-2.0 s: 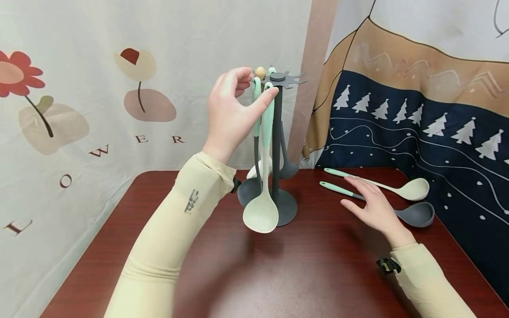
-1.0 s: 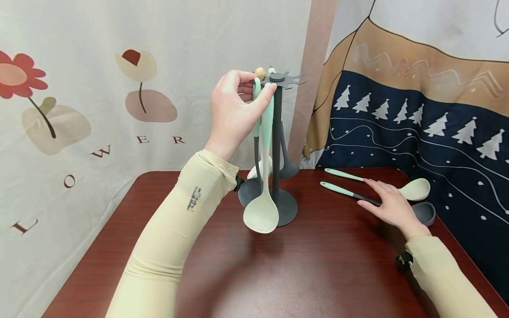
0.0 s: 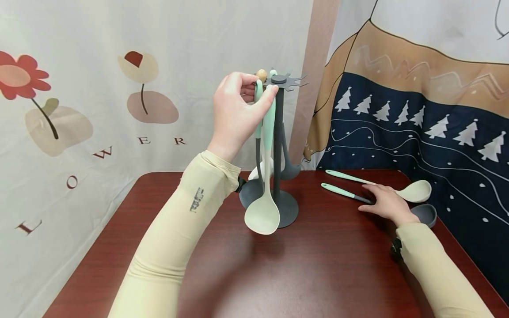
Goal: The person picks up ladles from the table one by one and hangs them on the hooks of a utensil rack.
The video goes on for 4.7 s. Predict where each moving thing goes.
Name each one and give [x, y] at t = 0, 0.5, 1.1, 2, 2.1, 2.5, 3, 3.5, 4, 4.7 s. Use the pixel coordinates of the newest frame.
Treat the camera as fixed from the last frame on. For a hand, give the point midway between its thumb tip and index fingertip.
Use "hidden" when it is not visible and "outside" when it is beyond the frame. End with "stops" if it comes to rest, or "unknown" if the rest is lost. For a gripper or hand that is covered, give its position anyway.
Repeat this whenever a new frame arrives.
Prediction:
dark gray ladle with mint handle: [381, 207] [380, 206] [379, 206] [375, 199] [375, 199] [367, 194] [357, 188] [345, 180] [338, 169] [331, 155]
right hand: [354, 197] [356, 200] [358, 202] [354, 194] [353, 192] [349, 185] [344, 179] [335, 173] [331, 163] [324, 152]

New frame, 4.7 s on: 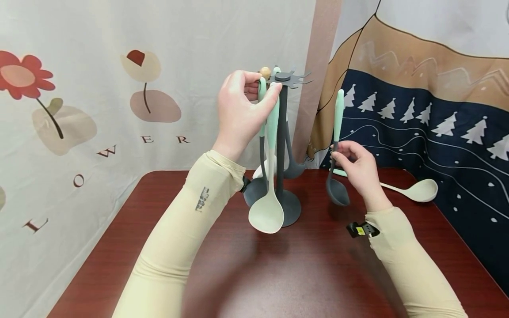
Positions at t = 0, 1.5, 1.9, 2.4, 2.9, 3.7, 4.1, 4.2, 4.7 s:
dark gray ladle with mint handle: [334, 154] [317, 136] [313, 136] [308, 137] [304, 140] stops
right hand: [327, 150] [310, 133] [304, 133] [300, 135] [297, 138] [304, 144] [307, 150] [308, 152] [312, 162]

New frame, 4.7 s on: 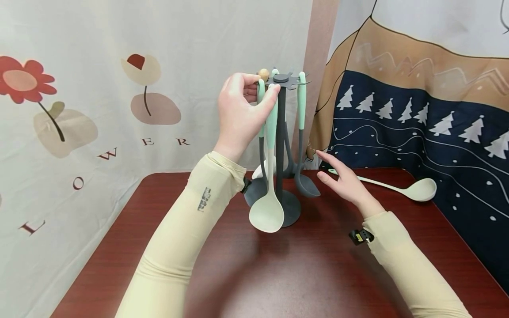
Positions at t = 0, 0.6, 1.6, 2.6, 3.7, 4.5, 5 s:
right hand: [311, 162] [319, 174] [336, 180] [358, 177] [367, 184] [368, 187] [371, 191]

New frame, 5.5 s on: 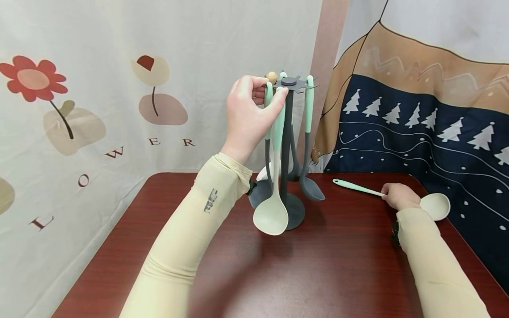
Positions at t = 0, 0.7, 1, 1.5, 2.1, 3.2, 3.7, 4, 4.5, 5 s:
cream ladle with mint handle: [394, 197] [392, 195] [389, 193] [383, 191] [375, 186] [358, 166] [350, 161] [348, 156] [339, 156] [329, 158]
right hand: [378, 198] [374, 193] [372, 189] [367, 185] [362, 180] [349, 164] [343, 158] [339, 156] [330, 155] [319, 157]

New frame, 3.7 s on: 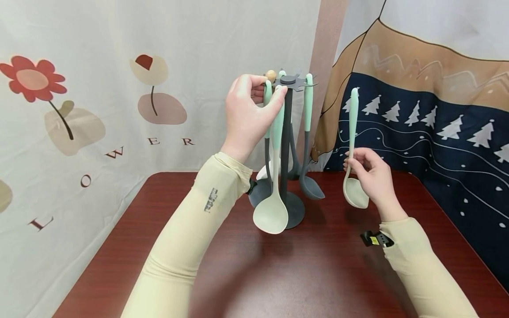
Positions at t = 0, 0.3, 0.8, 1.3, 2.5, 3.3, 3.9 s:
cream ladle with mint handle: [350, 159] [348, 155] [339, 154] [329, 156] [316, 160] [307, 162] [304, 163]
right hand: [342, 157] [339, 154] [330, 154] [319, 155] [306, 161] [298, 164] [297, 163]

